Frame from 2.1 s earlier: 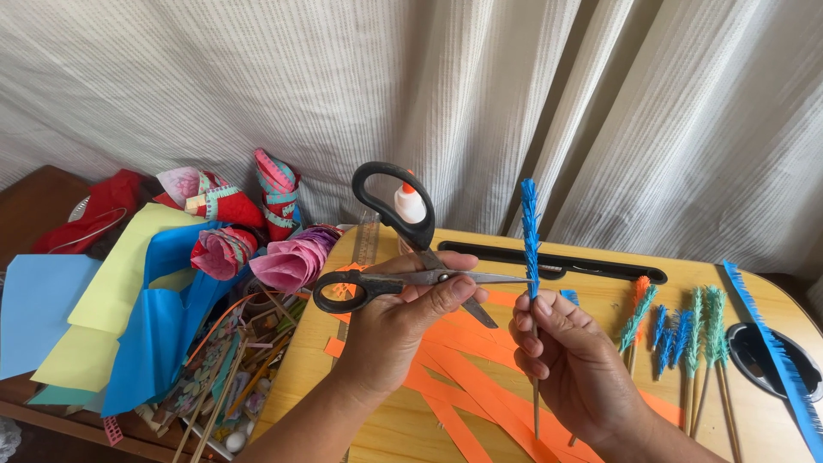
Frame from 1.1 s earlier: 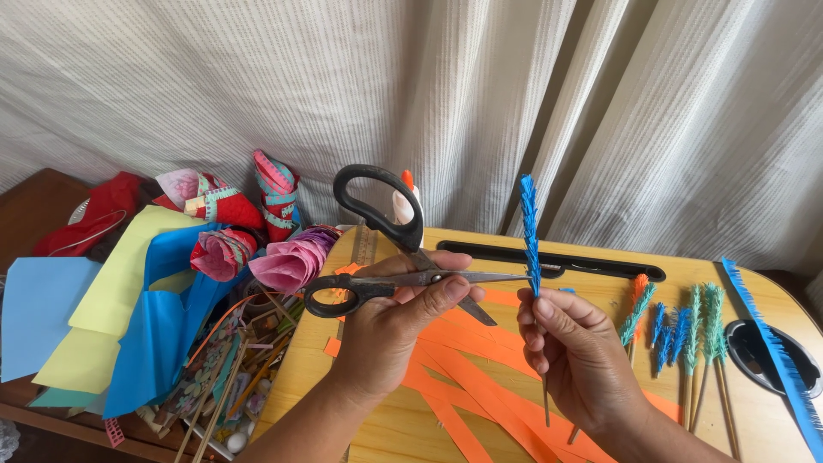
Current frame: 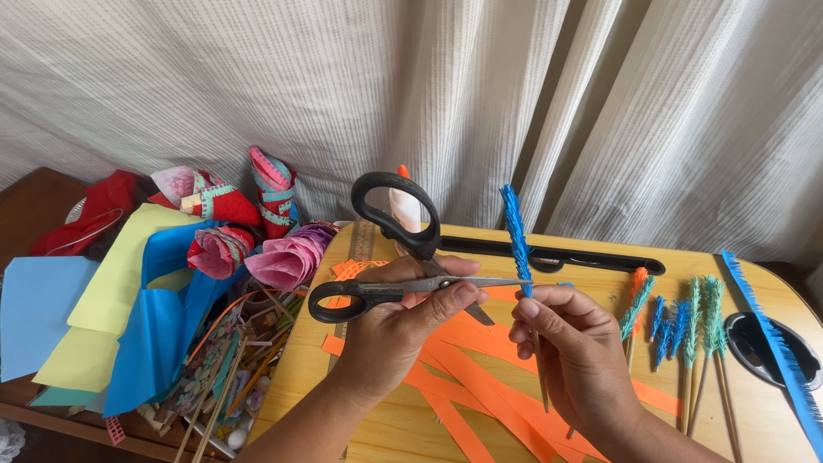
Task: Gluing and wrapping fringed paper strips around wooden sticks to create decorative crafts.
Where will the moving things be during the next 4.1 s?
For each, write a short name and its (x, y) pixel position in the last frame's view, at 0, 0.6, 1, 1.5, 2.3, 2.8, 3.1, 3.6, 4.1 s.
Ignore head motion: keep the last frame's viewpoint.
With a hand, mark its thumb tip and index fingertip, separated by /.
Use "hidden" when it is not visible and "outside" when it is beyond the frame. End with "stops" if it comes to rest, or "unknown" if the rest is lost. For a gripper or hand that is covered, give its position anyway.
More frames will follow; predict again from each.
left hand: (468, 288)/(473, 270) (477, 294)/(481, 279) (459, 279)/(467, 263) (463, 277)/(471, 264) (470, 293)/(477, 278) (464, 287)/(471, 272) (470, 289)/(477, 275) (456, 273)/(463, 265) (464, 286)/(471, 274)

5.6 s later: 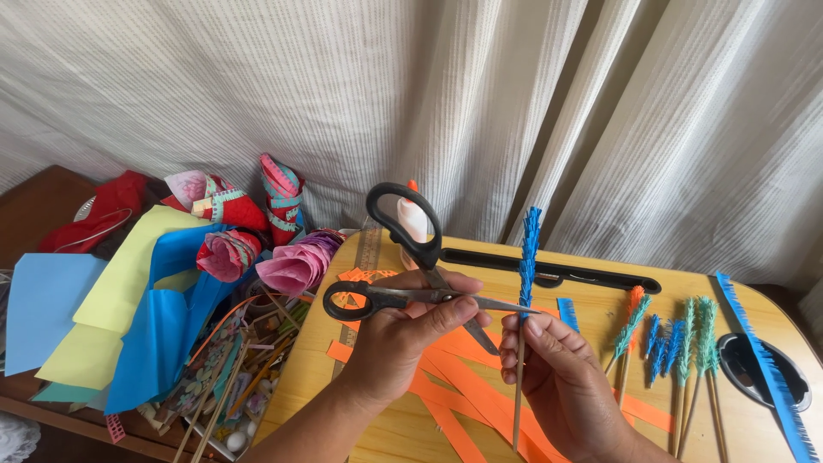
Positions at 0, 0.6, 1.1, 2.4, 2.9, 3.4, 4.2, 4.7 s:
black-handled scissors: (422, 279) (405, 265) (397, 266) (396, 268) (398, 266) (388, 263) stops
wooden stick wrapped in blue fringed paper: (523, 310) (522, 315) (521, 315) (513, 319) stops
left hand: (471, 303)/(476, 291) (449, 282)/(457, 269) (446, 283)/(454, 268) (448, 287)/(454, 272) (446, 283)/(454, 270) (435, 275)/(444, 262) stops
right hand: (529, 324)/(509, 329) (523, 330)/(511, 342) (523, 330)/(512, 343) (517, 335)/(505, 345) (519, 335)/(508, 348) (517, 335)/(504, 341) stops

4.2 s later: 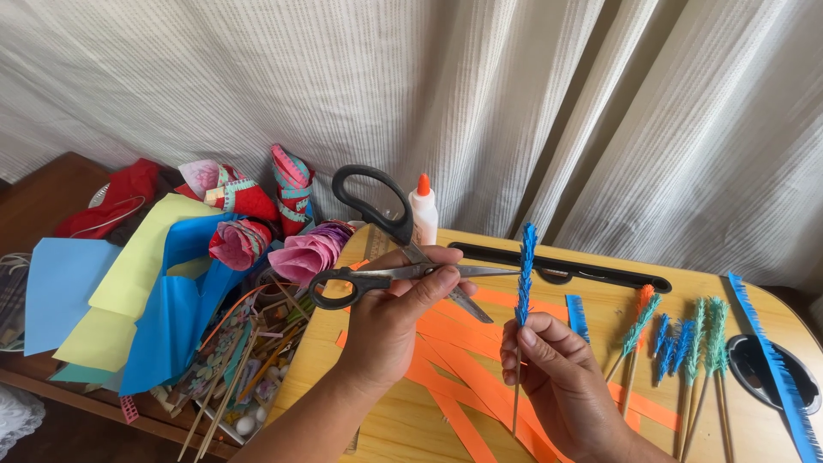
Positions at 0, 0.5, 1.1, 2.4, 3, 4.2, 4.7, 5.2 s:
black-handled scissors: (400, 257) (400, 260) (400, 261) (388, 257) (386, 256) (408, 248) (487, 310) (503, 319)
wooden stick wrapped in blue fringed paper: (522, 315) (521, 317) (521, 317) (517, 320) (516, 319) (532, 303) (593, 275) (620, 273)
left hand: (447, 272)/(456, 257) (450, 274)/(459, 261) (452, 277)/(459, 261) (441, 268)/(449, 254) (439, 265)/(447, 251) (420, 247)/(441, 277) (543, 350)/(529, 354) (545, 353)/(554, 365)
right hand: (522, 334)/(519, 337) (522, 334)/(520, 336) (518, 336)/(520, 334) (512, 341)/(520, 335) (520, 337)/(502, 327) (538, 317)/(524, 312) (591, 292)/(574, 295) (603, 300)/(593, 293)

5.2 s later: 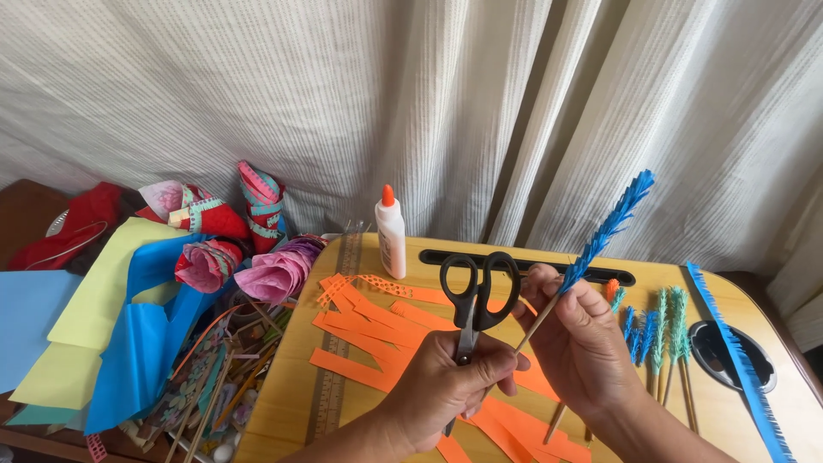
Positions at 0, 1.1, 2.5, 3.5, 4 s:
black-handled scissors: (469, 324) (458, 320) (372, 264) (397, 271) (374, 266)
wooden stick wrapped in blue fringed paper: (576, 271) (561, 273) (507, 298) (522, 284) (497, 314)
left hand: (511, 355)/(521, 366) (507, 346)/(510, 354) (423, 285)/(434, 268) (445, 308)/(440, 301) (427, 294)/(424, 280)
right hand: (562, 298)/(553, 292) (547, 303)/(549, 288) (510, 318)/(500, 323) (522, 304)/(517, 305) (501, 332)/(493, 328)

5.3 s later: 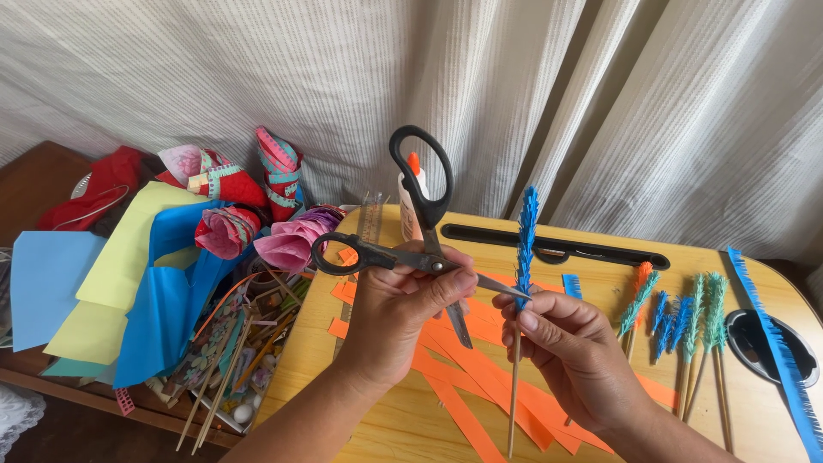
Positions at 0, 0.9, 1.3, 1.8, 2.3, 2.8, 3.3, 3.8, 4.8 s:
black-handled scissors: (414, 246) (405, 242) (403, 241) (412, 245) (406, 241) (397, 239) (386, 238) (399, 243) (381, 236)
wooden stick wrapped in blue fringed paper: (522, 298) (519, 300) (521, 299) (514, 302) (514, 303) (513, 305) (510, 308) stops
left hand: (468, 278)/(466, 265) (458, 271)/(457, 260) (457, 268)/(456, 259) (464, 278)/(465, 267) (457, 269)/(456, 258) (450, 263)/(449, 257) (441, 258)/(439, 250) (454, 268)/(452, 259) (435, 254)/(436, 247)
right hand: (525, 319)/(519, 322) (523, 317)/(513, 321) (524, 318)/(514, 322) (518, 323)/(510, 328) (517, 324)/(509, 325) (514, 326)/(508, 329) (510, 329)/(507, 325) stops

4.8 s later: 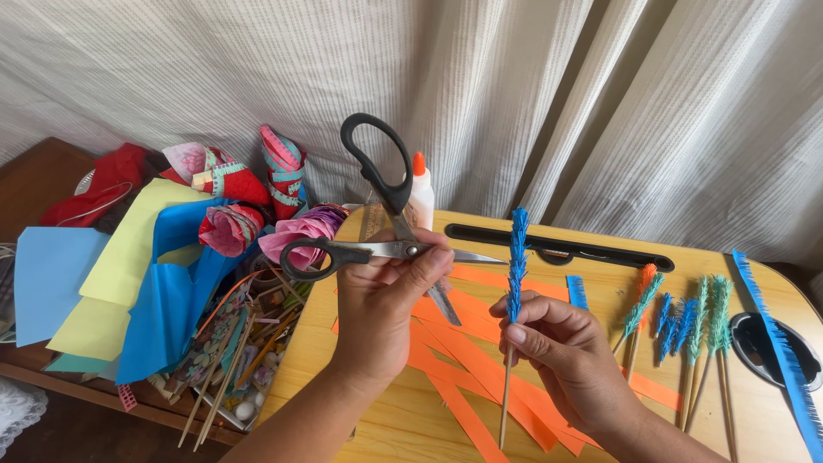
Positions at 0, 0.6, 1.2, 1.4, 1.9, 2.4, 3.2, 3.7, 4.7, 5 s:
black-handled scissors: (388, 235) (402, 241) (405, 243) (380, 235) (380, 236) (378, 236) (375, 231) (373, 230) (387, 234) (369, 229)
wooden stick wrapped in blue fringed paper: (513, 311) (512, 313) (508, 315) (506, 318) (502, 322) (499, 323) (494, 324) stops
left hand: (442, 254)/(443, 246) (456, 263)/(454, 256) (459, 267)/(458, 259) (434, 253)/(435, 245) (435, 254)/(436, 244) (433, 252)/(435, 245) (431, 243)/(429, 239) (427, 241)/(426, 233) (437, 248)/(435, 242) (421, 238)/(421, 226)
right hand: (512, 332)/(511, 329) (509, 333)/(508, 329) (507, 334)/(506, 331) (505, 336)/(503, 333) (500, 341)/(501, 339) (499, 342)/(493, 337) (498, 343)/(488, 342) (500, 341)/(485, 344) stops

